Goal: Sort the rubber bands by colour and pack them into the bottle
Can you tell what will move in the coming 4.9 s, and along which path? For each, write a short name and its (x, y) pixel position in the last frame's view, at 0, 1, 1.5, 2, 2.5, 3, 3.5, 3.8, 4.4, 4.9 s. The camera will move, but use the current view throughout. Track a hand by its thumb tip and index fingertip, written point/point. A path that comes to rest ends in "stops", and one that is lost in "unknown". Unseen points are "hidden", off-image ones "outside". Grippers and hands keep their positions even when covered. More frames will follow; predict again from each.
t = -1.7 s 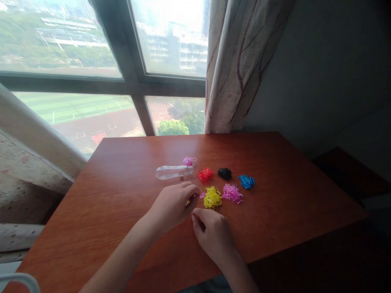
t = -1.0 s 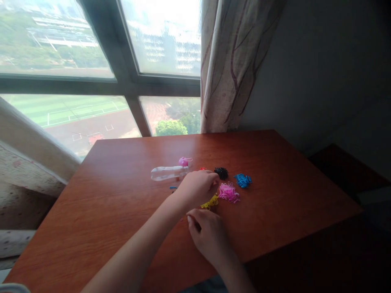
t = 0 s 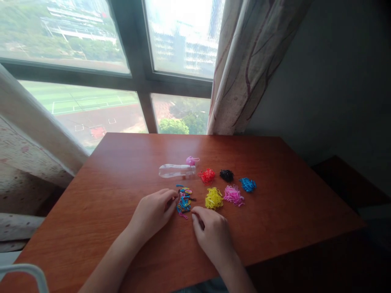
blue rubber band: hidden (186, 207) (198, 202) (255, 185) (255, 186) hidden hidden hidden hidden hidden
left hand: (175, 201)/(178, 201) (174, 201)/(177, 202) (174, 202)/(177, 202) (174, 201)/(178, 202) (174, 202)/(177, 202) (174, 203)/(178, 203) (180, 213)/(184, 213) (179, 211)/(182, 213) (173, 208)/(179, 208) (178, 212)/(184, 213)
right hand: (197, 216)/(190, 215) (190, 210)/(188, 213) (201, 205)/(199, 210) (260, 186)/(258, 188) (259, 185)/(258, 188) (212, 204)/(209, 207) (196, 216)/(193, 220) stops

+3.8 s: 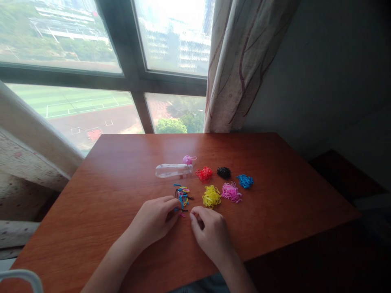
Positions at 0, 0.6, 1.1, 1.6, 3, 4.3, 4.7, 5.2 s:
left hand: (177, 210)/(180, 212) (171, 208)/(177, 207) (176, 211)/(182, 212) (212, 171)/(214, 173) (174, 196)/(175, 196) (169, 204)/(172, 205) stops
right hand: (194, 216)/(191, 220) (194, 216)/(191, 220) (194, 216)/(190, 220) (195, 216)/(190, 220) (193, 218)/(189, 222) (186, 209)/(184, 211) (180, 213)/(182, 213) (184, 209)/(182, 212)

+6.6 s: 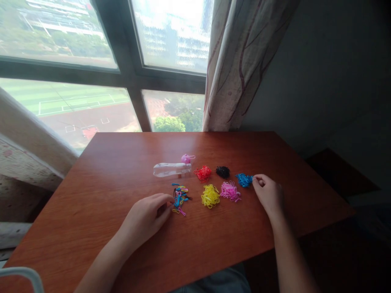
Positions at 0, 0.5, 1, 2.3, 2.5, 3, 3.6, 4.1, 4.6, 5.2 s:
yellow rubber band: (175, 211) (175, 211) (175, 211) (182, 207) (195, 200) (212, 188) hidden hidden hidden hidden
left hand: (169, 207)/(175, 207) (169, 206)/(174, 206) (168, 208)/(175, 208) (173, 208)/(179, 211) (187, 200)/(191, 202) (205, 193)/(207, 195) (168, 198)/(171, 198) (168, 203)/(172, 201) (166, 200)/(168, 202) (166, 201)/(168, 202)
right hand: (256, 179)/(253, 181) (248, 181)/(246, 180) (194, 210)/(188, 211) (193, 215)/(187, 217) (194, 218)/(189, 223) (193, 218)/(187, 222) (192, 217)/(186, 219) (186, 207)/(182, 209) (172, 209)/(174, 207) (178, 207)/(176, 209)

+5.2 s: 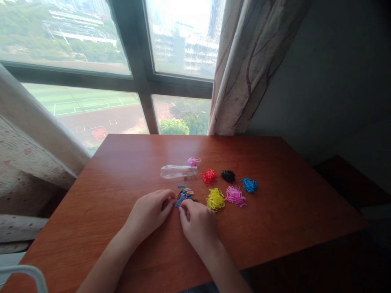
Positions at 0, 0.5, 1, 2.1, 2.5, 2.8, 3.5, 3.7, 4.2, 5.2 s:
blue rubber band: (178, 204) (235, 184) (254, 186) hidden hidden hidden hidden hidden hidden hidden
pink rubber band: (185, 211) (185, 211) (185, 211) (186, 211) (191, 208) (230, 192) (234, 187) hidden hidden hidden
left hand: (172, 202)/(174, 203) (172, 202)/(174, 203) (172, 201)/(174, 202) (182, 210)/(183, 215) (184, 209)/(189, 211) (220, 197)/(222, 200) (223, 188)/(225, 190) (204, 189)/(206, 192) (174, 199)/(176, 198) (176, 223)/(175, 220)
right hand: (184, 209)/(182, 211) (238, 189)/(237, 191) (258, 185)/(258, 187) (198, 217)/(192, 220) (197, 220)/(193, 225) (198, 220)/(196, 225) (196, 218)/(194, 224) (197, 219)/(193, 224) (196, 218)/(193, 223) (194, 210)/(190, 199)

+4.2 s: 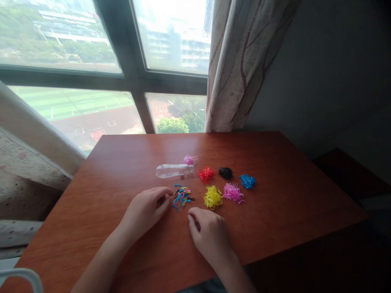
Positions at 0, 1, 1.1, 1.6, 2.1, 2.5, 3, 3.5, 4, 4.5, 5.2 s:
yellow rubber band: hidden hidden hidden hidden hidden hidden (187, 206) (195, 204) (211, 194) hidden hidden
blue rubber band: hidden (178, 221) (177, 215) (178, 208) (177, 209) (177, 209) (177, 209) (177, 209) (177, 209) (178, 209) (191, 200)
left hand: (170, 198)/(173, 198) (173, 222)/(172, 220) (173, 217)/(175, 219) (175, 208)/(179, 210) (169, 202)/(172, 202) stops
right hand: (194, 217)/(190, 222) (191, 209)/(187, 198) (191, 207)/(190, 191) (190, 206)/(187, 194) (192, 208)/(188, 201) (193, 209)/(189, 206) (192, 209)/(188, 210) (200, 207)/(195, 207) (215, 196)/(211, 197) (185, 213)/(183, 215) (198, 204)/(194, 206)

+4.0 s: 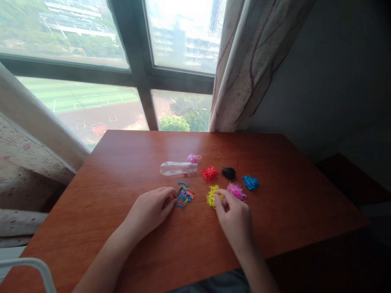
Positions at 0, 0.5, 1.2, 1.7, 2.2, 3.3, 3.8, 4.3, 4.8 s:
blue rubber band: (181, 207) (181, 206) (195, 198) (256, 183) hidden hidden hidden hidden hidden
black rubber band: hidden hidden (186, 204) (186, 204) (186, 204) (189, 206) (212, 180) (230, 168) hidden
left hand: (174, 200)/(175, 201) (173, 201)/(177, 201) (173, 200)/(176, 201) (174, 201)/(177, 202) (179, 204)/(182, 206) (181, 207)/(184, 209) (208, 187)/(208, 189) (225, 166)/(224, 165) (224, 166)/(225, 164)
right hand: (218, 195)/(214, 196) (187, 210)/(185, 212) (201, 202)/(197, 204) (261, 183)/(260, 185) (250, 184)/(248, 185) (200, 212)/(194, 213) (197, 222)/(191, 225) stops

